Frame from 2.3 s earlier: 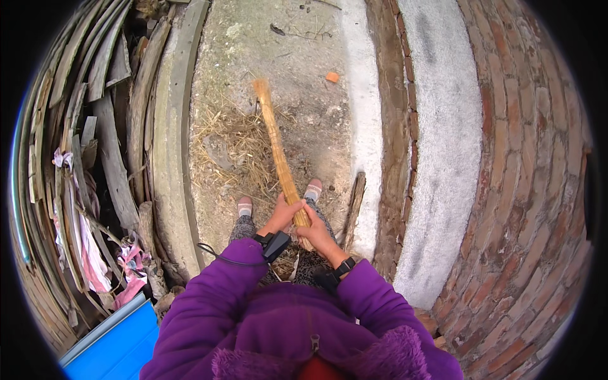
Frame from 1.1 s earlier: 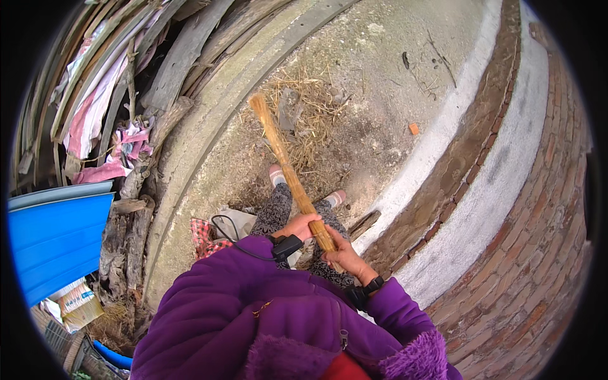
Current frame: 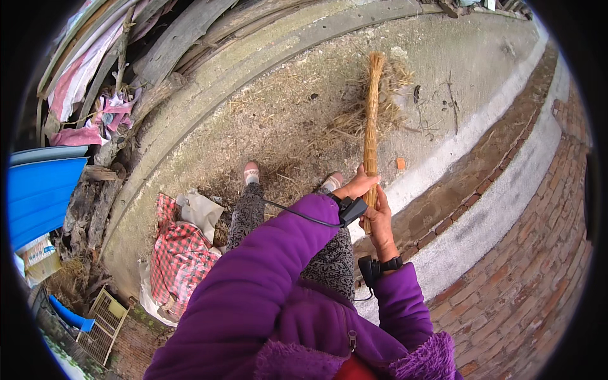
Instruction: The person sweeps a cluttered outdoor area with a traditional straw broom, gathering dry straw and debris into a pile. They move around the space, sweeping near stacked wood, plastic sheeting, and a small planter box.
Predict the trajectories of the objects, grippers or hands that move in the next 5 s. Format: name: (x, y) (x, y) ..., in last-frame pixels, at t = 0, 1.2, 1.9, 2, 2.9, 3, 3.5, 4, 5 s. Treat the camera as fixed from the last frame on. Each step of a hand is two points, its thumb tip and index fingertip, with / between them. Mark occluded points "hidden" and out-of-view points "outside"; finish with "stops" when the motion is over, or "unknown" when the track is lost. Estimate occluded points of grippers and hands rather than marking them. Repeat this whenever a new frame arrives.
straw broom: (371, 133) (298, 180) (315, 153) (282, 161) (325, 137) (310, 141) (394, 121) (358, 78) (429, 107)
pile of dry straw: (378, 100) (389, 97) (389, 97) (389, 97) (389, 97) (389, 97) (403, 98) (423, 84) (457, 108)
left hand: (378, 177)/(371, 169) (325, 233)/(322, 233) (334, 203)/(328, 198) (302, 200)/(300, 200) (331, 186)/(329, 185) (325, 184)/(325, 187) (397, 165)/(394, 171) (367, 121)/(366, 128) (406, 154)/(401, 159)
right hand: (362, 210)/(375, 187) (318, 265)/(324, 240) (327, 239)/(335, 210) (304, 233)/(307, 207) (328, 218)/(336, 191) (325, 212)/(326, 189) (392, 184)/(395, 169) (369, 135)/(366, 124) (395, 181)/(403, 166)

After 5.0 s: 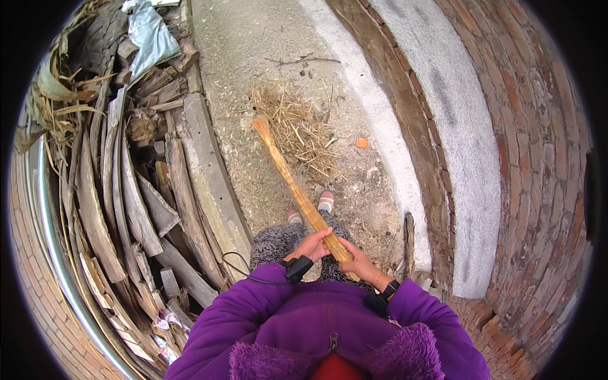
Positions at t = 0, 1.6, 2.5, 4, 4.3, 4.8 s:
straw broom: (293, 185) (327, 143) (265, 160) (351, 157) (366, 214) (344, 231)
pile of dry straw: (296, 128) (269, 69) stops
left hand: (330, 230)/(334, 231) (320, 173)/(316, 169) (256, 190)/(255, 187) (332, 184)/(330, 177) (349, 233)/(349, 228) (318, 262)/(317, 247)
right hand: (341, 267)/(338, 238) (308, 190)/(317, 181) (244, 208)/(258, 192) (315, 198)/(332, 190) (345, 243)/(349, 236) (300, 280)/(317, 266)

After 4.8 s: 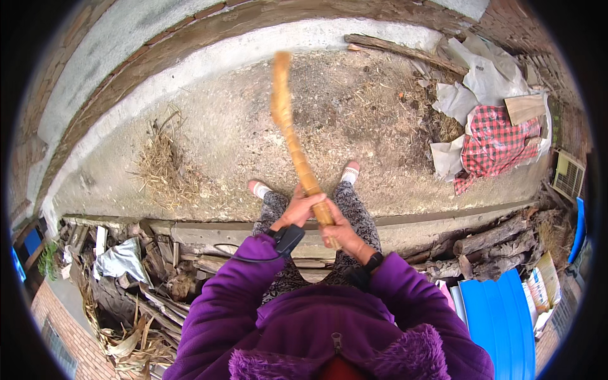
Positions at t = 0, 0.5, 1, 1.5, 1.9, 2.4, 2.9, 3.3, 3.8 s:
straw broom: (295, 147) (318, 154) (277, 175) (228, 189) (335, 170) (296, 144) (396, 152) (399, 119) (424, 133)
left hand: (322, 195)/(312, 183) (337, 182)/(333, 179) (311, 218)/(301, 211) (264, 221)/(265, 221) (354, 218)/(350, 215) (317, 182)/(314, 182) (396, 196)/(389, 191) (390, 167)/(381, 158) (422, 175)/(414, 169)
right hand: (324, 233)/(326, 198) (338, 217)/(342, 192) (321, 254)/(317, 222) (280, 249)/(271, 224) (348, 249)/(355, 225) (326, 214)/(324, 187) (400, 222)/(400, 203) (409, 199)/(404, 176) (428, 186)/(421, 175)

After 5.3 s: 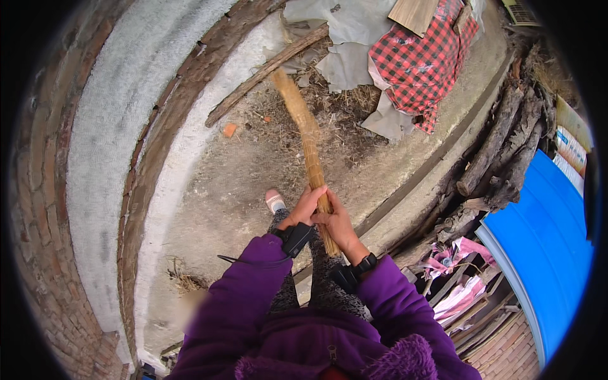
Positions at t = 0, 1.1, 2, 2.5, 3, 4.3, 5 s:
straw broom: (312, 157) (333, 143) (308, 160) (307, 115) (288, 163) (350, 193) (305, 204)
left hand: (323, 185)/(325, 185) (335, 174)/(339, 177) (316, 211)/(322, 207) (304, 144)/(308, 146) (291, 202)/(296, 200) (355, 222)/(346, 206) (308, 241)/(298, 226)
right hand: (314, 216)/(325, 188) (323, 214)/(337, 178) (320, 241)/(325, 208) (297, 164)/(309, 140) (294, 227)/(300, 199) (354, 240)/(351, 229) (297, 256)/(298, 243)

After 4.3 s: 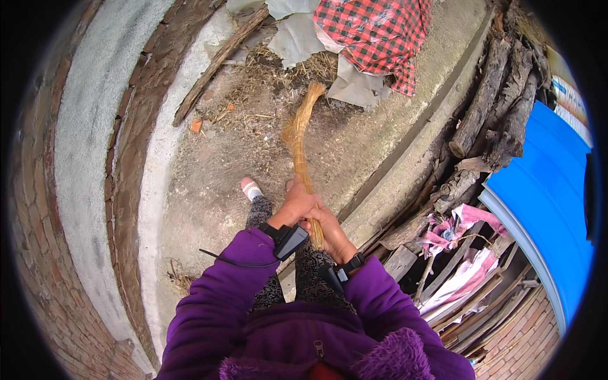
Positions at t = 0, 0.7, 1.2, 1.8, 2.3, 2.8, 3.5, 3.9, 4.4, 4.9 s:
straw broom: (300, 161) (259, 182) (230, 158) (218, 162) (206, 189) (205, 171) (199, 135) (229, 182) (237, 158) (202, 137)
left hand: (314, 195)/(304, 179) (267, 221)/(259, 208) (252, 204)/(242, 187) (246, 202)/(239, 191) (215, 227)/(210, 211) (229, 211)/(219, 196) (237, 151)/(236, 151) (290, 193)/(290, 192) (269, 138)/(279, 137) (239, 126)/(238, 128)
right hand: (306, 213)/(304, 202) (253, 238)/(255, 225) (235, 227)/(240, 209) (234, 228)/(238, 207) (195, 242)/(200, 231) (210, 235)/(217, 220) (222, 179)/(225, 170) (299, 220)/(288, 202) (265, 157)/(258, 150) (246, 159)/(234, 136)

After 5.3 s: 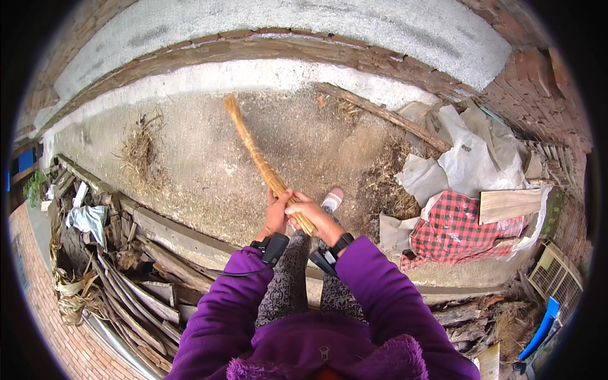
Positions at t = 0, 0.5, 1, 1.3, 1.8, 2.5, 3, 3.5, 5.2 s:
straw broom: (261, 163) (324, 166) (236, 218) (163, 228) (182, 234) (204, 240) (184, 254) (170, 238) (125, 201)
left hand: (289, 189)/(283, 185) (333, 211)/(332, 202) (304, 226)/(310, 233) (288, 213)/(295, 219) (259, 213)/(265, 217) (221, 256)/(225, 258) (200, 255)/(206, 258) (178, 230)/(183, 231) (129, 184)/(133, 181)
right hand: (288, 209)/(285, 194) (326, 231)/(328, 212) (305, 268)/(299, 246) (290, 269)/(282, 240) (316, 285)/(311, 255) (302, 320)/(299, 283) (245, 192)/(250, 169) (173, 139)/(188, 128) (109, 191)/(117, 188)

